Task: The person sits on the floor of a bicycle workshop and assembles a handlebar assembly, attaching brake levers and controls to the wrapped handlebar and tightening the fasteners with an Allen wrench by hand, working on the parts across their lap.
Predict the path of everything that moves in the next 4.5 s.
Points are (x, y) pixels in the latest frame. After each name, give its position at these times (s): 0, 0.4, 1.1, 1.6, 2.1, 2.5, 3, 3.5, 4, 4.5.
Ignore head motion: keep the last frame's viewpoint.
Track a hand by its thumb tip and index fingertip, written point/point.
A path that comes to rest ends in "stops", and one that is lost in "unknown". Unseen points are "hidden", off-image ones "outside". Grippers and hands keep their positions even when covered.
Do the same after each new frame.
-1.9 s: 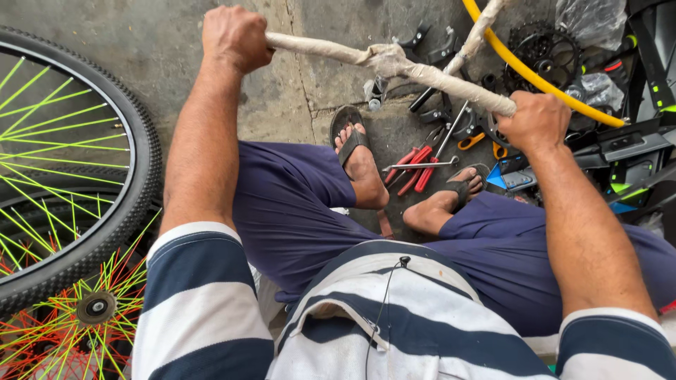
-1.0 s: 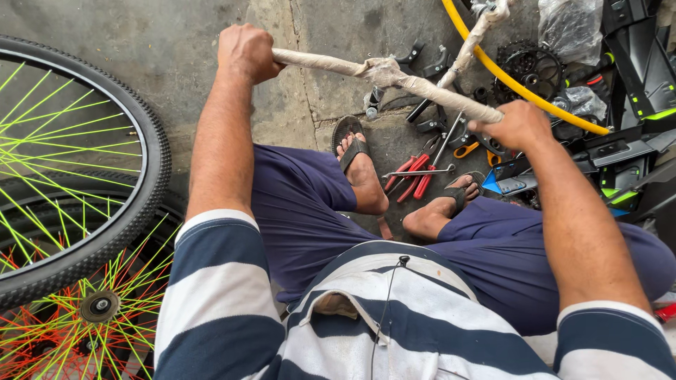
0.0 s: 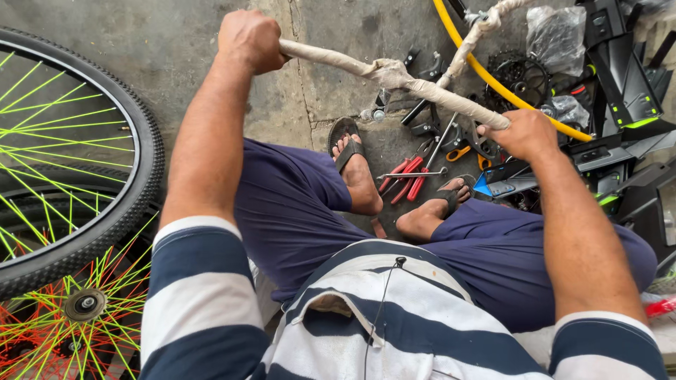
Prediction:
wrapped handlebar with stem: (390, 73) (393, 64) (374, 35) (406, 105) (377, 164) (363, 177) (367, 182) (364, 182) stops
left hand: (283, 59)/(272, 49) (286, 53)/(278, 46) (374, 94)/(339, 40) (385, 135)/(397, 127) (367, 162)/(377, 156) (350, 163)/(361, 173) (355, 169)/(366, 178) (349, 164)/(372, 168) (349, 161)/(377, 174) (350, 157)/(377, 167)
right hand: (471, 129)/(492, 128) (476, 117)/(496, 120) (436, 167)/(457, 166) (452, 177)/(478, 166) (381, 186)/(394, 170) (381, 192)/(384, 182) (379, 208)/(379, 206) (380, 210)/(377, 208) (381, 206)/(381, 203) (385, 203)/(384, 200)

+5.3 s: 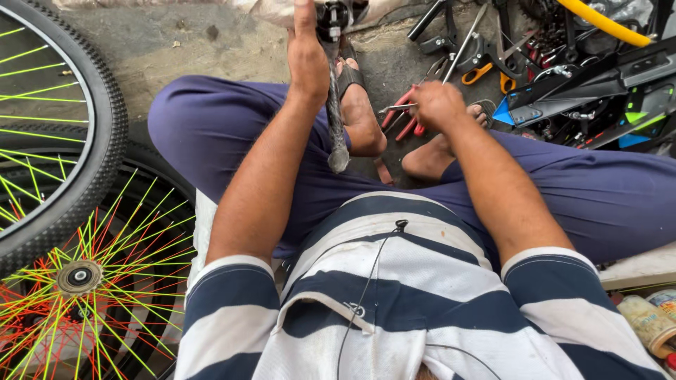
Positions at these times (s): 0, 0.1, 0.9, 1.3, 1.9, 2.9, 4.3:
wrapped handlebar with stem: (335, 13) (338, 8) outside (354, 11) (362, 12) (378, 34) (382, 48)
silver offset ring spanner: (412, 106) (415, 102) (441, 40) (381, 66) (398, 83) (440, 92) (481, 48)
left hand: (315, 9)/outside outside outside outside outside/(354, 2) (395, 64)/(381, 39) (387, 64)/(368, 50)
right hand: (400, 101)/(406, 92) (400, 98)/(404, 94) (428, 42)/(453, 1) (373, 52)/outside (392, 54)/(406, 23) (432, 94)/(434, 81) (410, 79)/(429, 75)

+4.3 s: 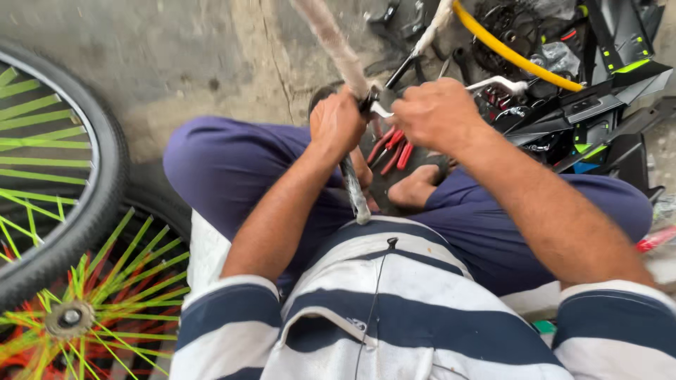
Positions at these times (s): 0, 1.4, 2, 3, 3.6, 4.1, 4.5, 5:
wrapped handlebar with stem: (365, 97) (378, 94) (378, 90) (372, 94) (350, 81) (356, 79) stops
silver offset ring spanner: (449, 97) (446, 139) (419, 106) (491, 140) (509, 131) (555, 87) (597, 116) (502, 113)
left hand: (371, 110)/(353, 99) (374, 111)/(369, 95) (357, 94)/(367, 111) (331, 91)/(375, 110) (315, 79)/(352, 84) (328, 84)/(352, 68) (329, 85)/(348, 65) (326, 84)/(348, 64)
right hand: (392, 123)/(408, 119) (401, 133)/(414, 122) (383, 88)/(401, 80) (511, 95)/(489, 97) (493, 146)/(482, 126) (483, 145)/(460, 139) (466, 153)/(450, 151) (413, 156)/(413, 147)

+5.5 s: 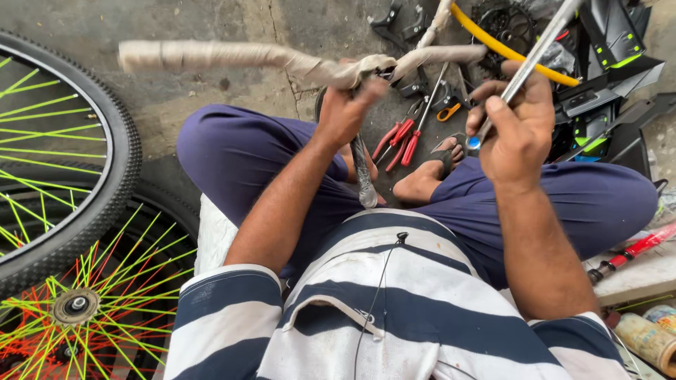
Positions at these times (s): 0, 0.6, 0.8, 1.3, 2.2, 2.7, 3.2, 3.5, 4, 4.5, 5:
wrapped handlebar with stem: (370, 71) (370, 92) (375, 95) (370, 91) (380, 92) (368, 89) (366, 82) (376, 88) (375, 88) (365, 85) (374, 92)
silver offset ring spanner: (525, 70) (443, 124) (441, 110) (419, 114) (438, 84) (417, 109) (423, 124) (449, 75) (437, 104) (393, 117) (459, 103)
left hand: (378, 88)/(372, 69) (375, 113)/(363, 89) (379, 116)/(362, 93) (373, 108)/(359, 91) (379, 107)/(365, 95) (372, 106)/(358, 90) (369, 95)/(354, 85) (374, 97)/(363, 91) (375, 106)/(367, 92) (365, 95)/(354, 88) (380, 107)/(361, 93)
right hand: (489, 107)/(500, 79) (430, 134)/(450, 131) (436, 118)/(454, 116) (391, 106)/(410, 111) (412, 109)/(421, 101) (389, 102)/(400, 92) (388, 122)/(391, 116) (409, 114)/(412, 109) (425, 115)/(447, 111) (369, 123)/(362, 103) (397, 124)/(412, 122)

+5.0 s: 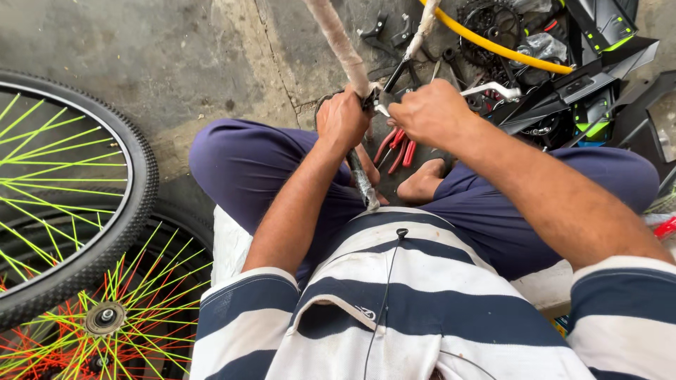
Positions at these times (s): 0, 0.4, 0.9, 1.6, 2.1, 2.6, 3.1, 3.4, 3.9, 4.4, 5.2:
wrapped handlebar with stem: (368, 95) (375, 99) (382, 109) (381, 99) (364, 114) (383, 103) (387, 89) (393, 94) (365, 116) (365, 88) (388, 95)
silver offset ring spanner: (449, 97) (445, 101) (396, 128) (456, 107) (440, 126) (398, 129) (455, 109) (467, 96) (437, 133) (381, 112) (464, 95)
left hand: (375, 109)/(356, 98) (377, 115)/(364, 99) (368, 121)/(361, 109) (377, 112)/(369, 97) (368, 126)/(361, 109) (369, 113)/(368, 102) (383, 99)/(380, 84) (386, 104)/(383, 91) (365, 129)/(360, 113) (359, 103)/(349, 94) (383, 105)/(378, 95)
right hand: (391, 123)/(405, 119) (411, 123)/(429, 113) (368, 120)/(381, 120) (405, 128)/(418, 123) (436, 136)/(465, 134) (370, 122)/(380, 121) (412, 119)/(420, 116) (422, 122)/(427, 120) (441, 139)/(454, 136) (361, 114)/(368, 102) (418, 116)/(422, 113)

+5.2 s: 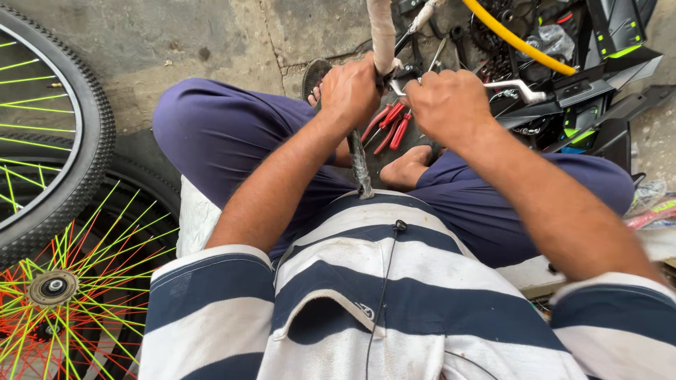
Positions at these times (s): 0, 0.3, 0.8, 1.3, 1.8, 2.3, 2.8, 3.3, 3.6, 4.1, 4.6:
wrapped handlebar with stem: (387, 72) (382, 80) (373, 90) (379, 67) (376, 79) (362, 96) (359, 73) (373, 88) (376, 100) (358, 73) (432, 22)
silver offset ring spanner: (468, 89) (453, 99) (381, 120) (451, 106) (453, 102) (401, 129) (403, 127) (447, 112) (452, 122) (417, 116) (431, 62)
left hand: (379, 82)/(376, 70) (376, 93)/(375, 73) (366, 101)/(361, 85) (375, 83)/(375, 61) (374, 93)/(373, 73) (357, 109)/(356, 89) (361, 89)/(351, 70) (368, 104)/(365, 81) (364, 112)/(367, 85) (367, 83)/(351, 74) (459, 59)/(461, 26)
right hand: (416, 103)/(421, 101) (450, 114)/(472, 111) (363, 106)/(372, 100) (412, 112)/(411, 104) (408, 113)/(425, 110) (373, 127)/(387, 126) (378, 125)/(384, 120) (389, 121)/(411, 122) (390, 129)/(415, 129) (387, 136)/(378, 128) (448, 76)/(416, 38)

